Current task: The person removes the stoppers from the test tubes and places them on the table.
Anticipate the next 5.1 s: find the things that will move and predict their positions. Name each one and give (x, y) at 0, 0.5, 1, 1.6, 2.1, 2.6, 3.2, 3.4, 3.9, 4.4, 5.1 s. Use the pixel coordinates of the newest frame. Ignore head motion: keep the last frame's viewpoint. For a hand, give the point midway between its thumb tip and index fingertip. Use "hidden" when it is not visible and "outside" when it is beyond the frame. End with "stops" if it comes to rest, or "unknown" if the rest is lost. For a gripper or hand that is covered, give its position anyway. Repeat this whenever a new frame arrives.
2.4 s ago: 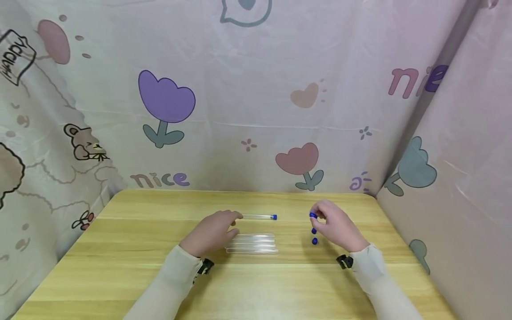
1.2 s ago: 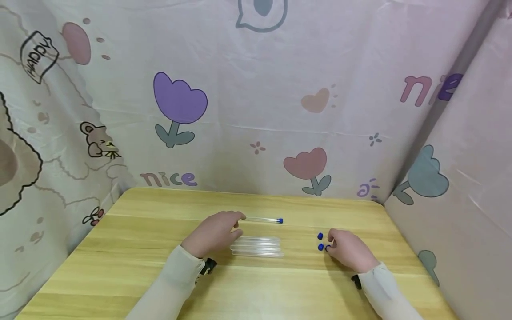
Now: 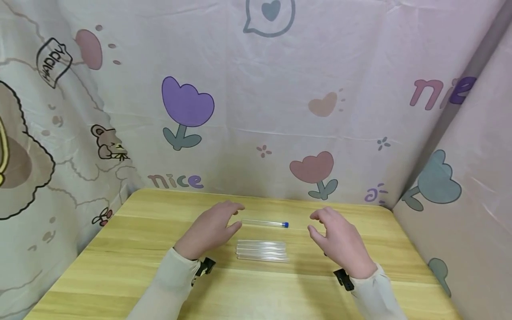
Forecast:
blue stopper: (286, 225) (286, 225) (286, 225) (283, 221) (294, 221) (300, 225) stops
left hand: (237, 219) (241, 227) (242, 221) (242, 229) (241, 228) (241, 228) (246, 234) (246, 237) (247, 236) (246, 235) (245, 228)
right hand: (307, 225) (306, 226) (302, 233) (300, 235) (297, 229) (294, 228) stops

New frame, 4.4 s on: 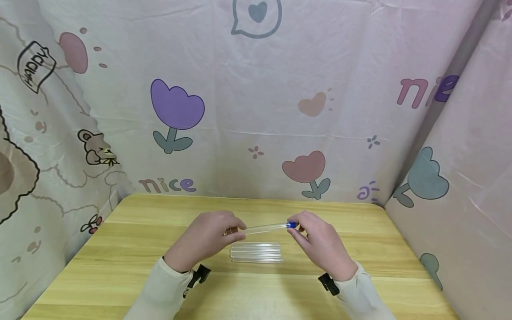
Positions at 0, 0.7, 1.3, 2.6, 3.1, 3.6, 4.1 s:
left hand: (240, 237) (239, 231) (238, 222) (236, 220) (238, 225) stops

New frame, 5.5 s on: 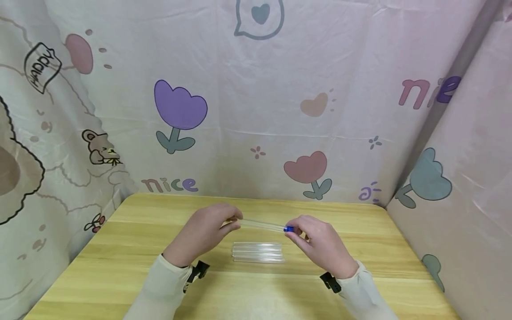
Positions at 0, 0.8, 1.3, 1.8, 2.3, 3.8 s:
clear test tube: (261, 225) (256, 229) (259, 235) (261, 238) stops
blue stopper: (290, 229) (292, 229) (290, 231) (289, 230) (291, 226) (313, 231)
left hand: (235, 226) (232, 232) (238, 235) (241, 240) (241, 227) (228, 220)
right hand: (281, 236) (286, 236) (283, 237) (282, 235) (284, 231) (307, 236)

